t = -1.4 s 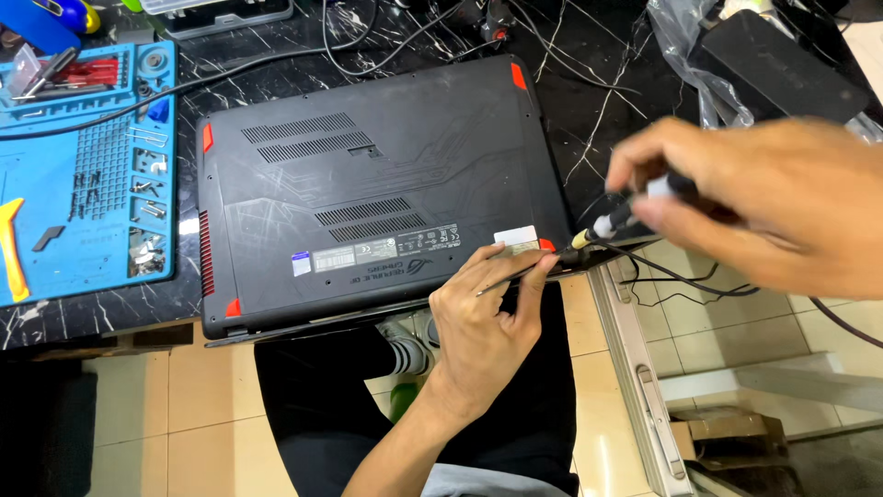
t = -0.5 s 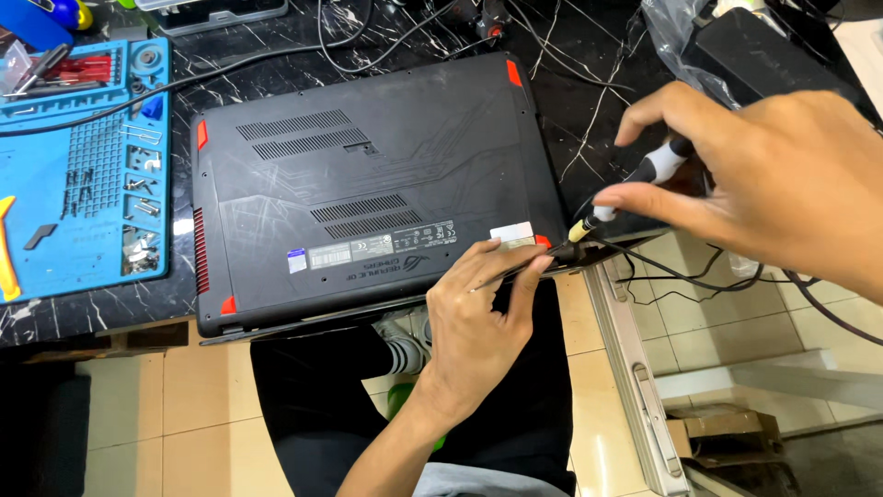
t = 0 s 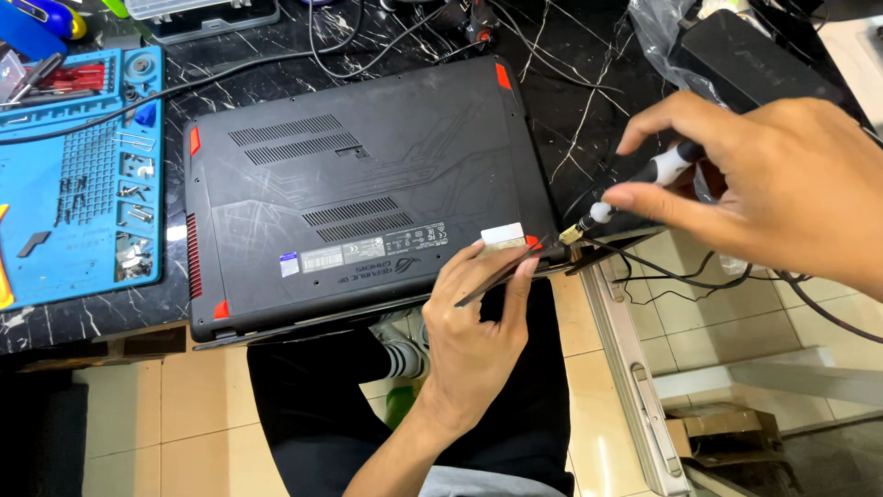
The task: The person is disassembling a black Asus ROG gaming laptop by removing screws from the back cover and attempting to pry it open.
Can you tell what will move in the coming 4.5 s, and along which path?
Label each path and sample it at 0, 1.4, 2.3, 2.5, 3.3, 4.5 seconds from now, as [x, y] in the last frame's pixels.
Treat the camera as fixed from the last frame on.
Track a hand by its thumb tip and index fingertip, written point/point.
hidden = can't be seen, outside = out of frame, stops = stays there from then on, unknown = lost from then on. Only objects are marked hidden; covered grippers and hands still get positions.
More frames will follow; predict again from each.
metal tweezers: [497, 277] [507, 282] [518, 280] [516, 285] [536, 268] [540, 266]
left hand: [529, 264]/[523, 251] [538, 262]/[537, 265] [535, 262]/[533, 270] [533, 280]/[527, 287] [507, 292]/[522, 302] [541, 270]/[531, 310]
right hand: [618, 206]/[635, 145] [626, 188]/[642, 141] [624, 187]/[639, 134] [620, 183]/[638, 132] [606, 178]/[626, 146] [620, 184]/[624, 136]

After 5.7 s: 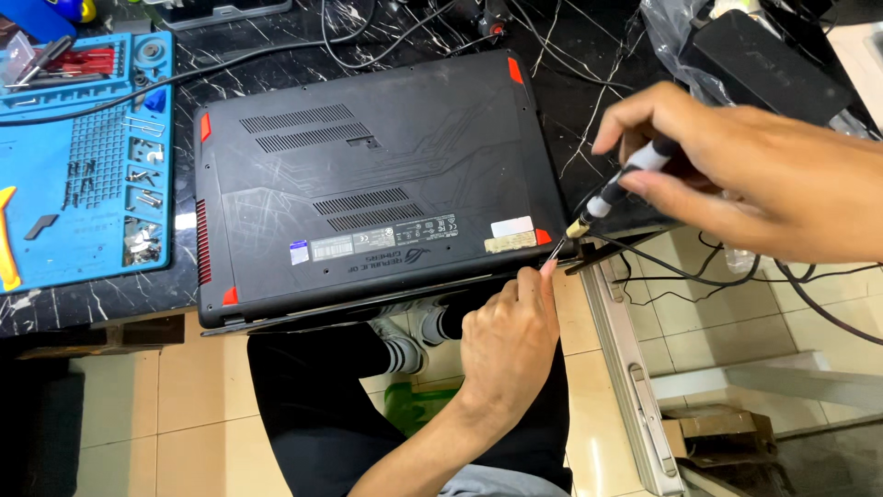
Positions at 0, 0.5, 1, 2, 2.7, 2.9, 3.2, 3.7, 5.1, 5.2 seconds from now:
black and white precision screwdriver: [628, 177] [625, 182] [626, 176] [625, 177] [625, 183] [625, 196] [620, 185] [619, 189] [623, 183] [623, 179]
right hand: [637, 181]/[609, 141] [611, 189]/[621, 150] [603, 155]/[621, 135] [611, 189]/[630, 154] [611, 197]/[629, 163] [634, 194]/[609, 166] [614, 176]/[620, 143] [614, 195]/[620, 161] [637, 176]/[613, 142] [625, 168]/[619, 140]

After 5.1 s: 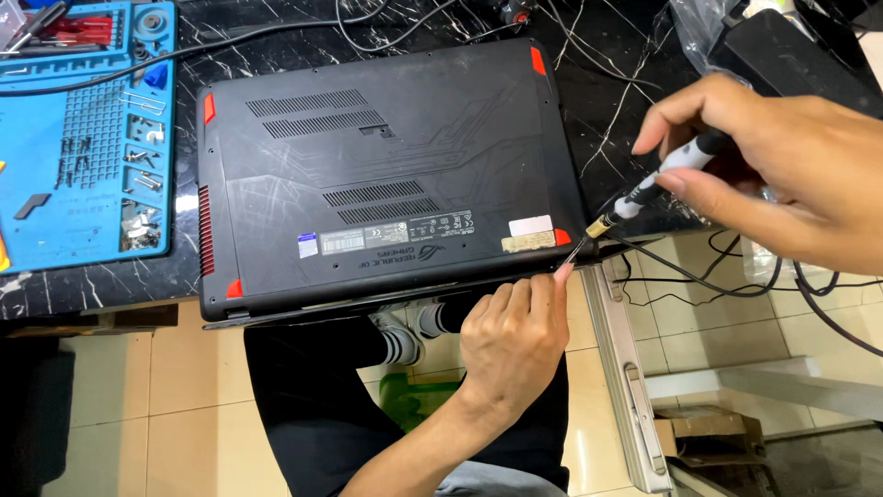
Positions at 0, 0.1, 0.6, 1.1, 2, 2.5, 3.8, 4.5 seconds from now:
black and white precision screwdriver: [654, 184] [653, 179] [658, 179] [660, 164] [662, 184] [666, 184] [675, 192] [662, 209]
left hand: [570, 264]/[542, 318] [570, 265]/[542, 319] [587, 267]/[547, 322] [577, 273]/[544, 316] [579, 265]/[561, 313] stops
right hand: [669, 177]/[646, 140] [657, 168]/[651, 138] [672, 166]/[658, 115] [653, 162]/[664, 104] [632, 165]/[665, 137] [649, 169]/[669, 126] [645, 175]/[690, 170] [670, 223]/[656, 183]

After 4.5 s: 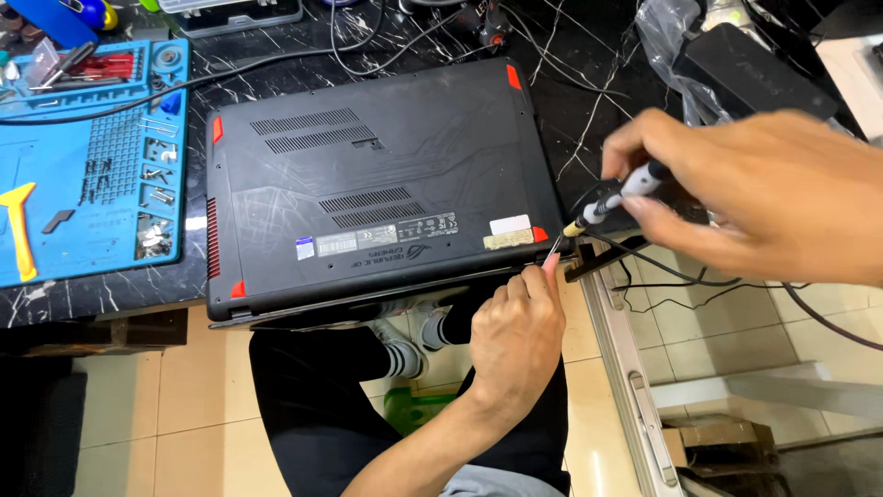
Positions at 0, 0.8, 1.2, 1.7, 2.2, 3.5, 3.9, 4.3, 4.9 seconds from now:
black and white precision screwdriver: [621, 195] [676, 175] [627, 174] stops
metal tweezers: [552, 254] [532, 259] [558, 267] [560, 275] [555, 280] [555, 287] [566, 286] stops
left hand: [558, 256]/[537, 302] [551, 257]/[524, 298] [561, 280]/[558, 272] [567, 290]/[573, 297] [557, 302]/[558, 302] [561, 303]/[557, 305] [567, 302]/[566, 310] [569, 303]/[574, 313] [567, 301]/[575, 313]
right hand: [629, 207]/[617, 173] [696, 191]/[698, 172] [654, 198]/[666, 182] [577, 283]/[566, 284] [573, 284]/[559, 287] [581, 274]/[549, 295] [585, 291]/[567, 299] [592, 288]/[587, 320] [588, 283]/[589, 320]

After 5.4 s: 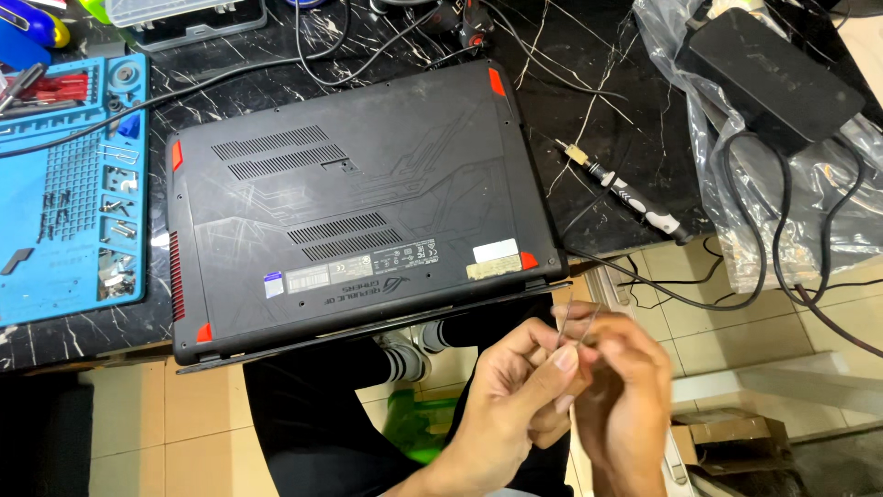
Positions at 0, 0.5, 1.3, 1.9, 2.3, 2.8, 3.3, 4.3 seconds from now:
metal tweezers: [570, 331] [596, 343] [593, 282] [578, 274] [575, 273] [577, 267] [575, 268] [641, 269]
left hand: [567, 356]/[566, 364] [590, 358]/[591, 351] [534, 260]/[542, 231] [523, 265]/[553, 242] [520, 264]/[551, 247] [514, 262]/[552, 248] [512, 263]/[549, 246] [533, 266]/[544, 256]
right hand: [602, 343]/[578, 342] [592, 355]/[573, 334] [577, 290]/[598, 289] [571, 279]/[582, 295] [569, 277]/[586, 300] [581, 266]/[593, 284] [576, 265]/[587, 283] [627, 271]/[652, 277]

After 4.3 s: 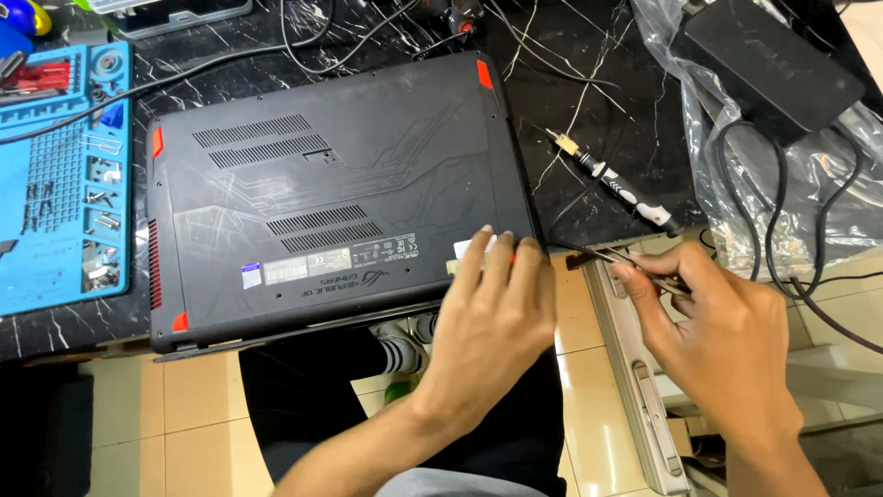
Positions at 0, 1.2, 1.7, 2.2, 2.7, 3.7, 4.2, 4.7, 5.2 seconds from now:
metal tweezers: [635, 268] [625, 234] [584, 213] [581, 222] stops
black Asus ROG laptop: [334, 203] [334, 203] [334, 203] [334, 203] [334, 203] [325, 203] [323, 206] [317, 206] [309, 197]
left hand: [523, 266]/[534, 255] [556, 236]/[518, 242] [532, 255]/[539, 256] [529, 259]/[536, 254] [182, 330]/[70, 340] [202, 341]/[97, 317] [155, 329]/[111, 315] [156, 324]/[105, 308] [147, 329]/[88, 310]
right hand: [621, 270]/[646, 276] [623, 244]/[621, 209] [580, 212]/[590, 205] [587, 232]/[593, 235] [524, 314]/[550, 261] [523, 308]/[552, 275] [501, 270]/[526, 221] [517, 254]/[518, 214] [524, 254]/[521, 214]

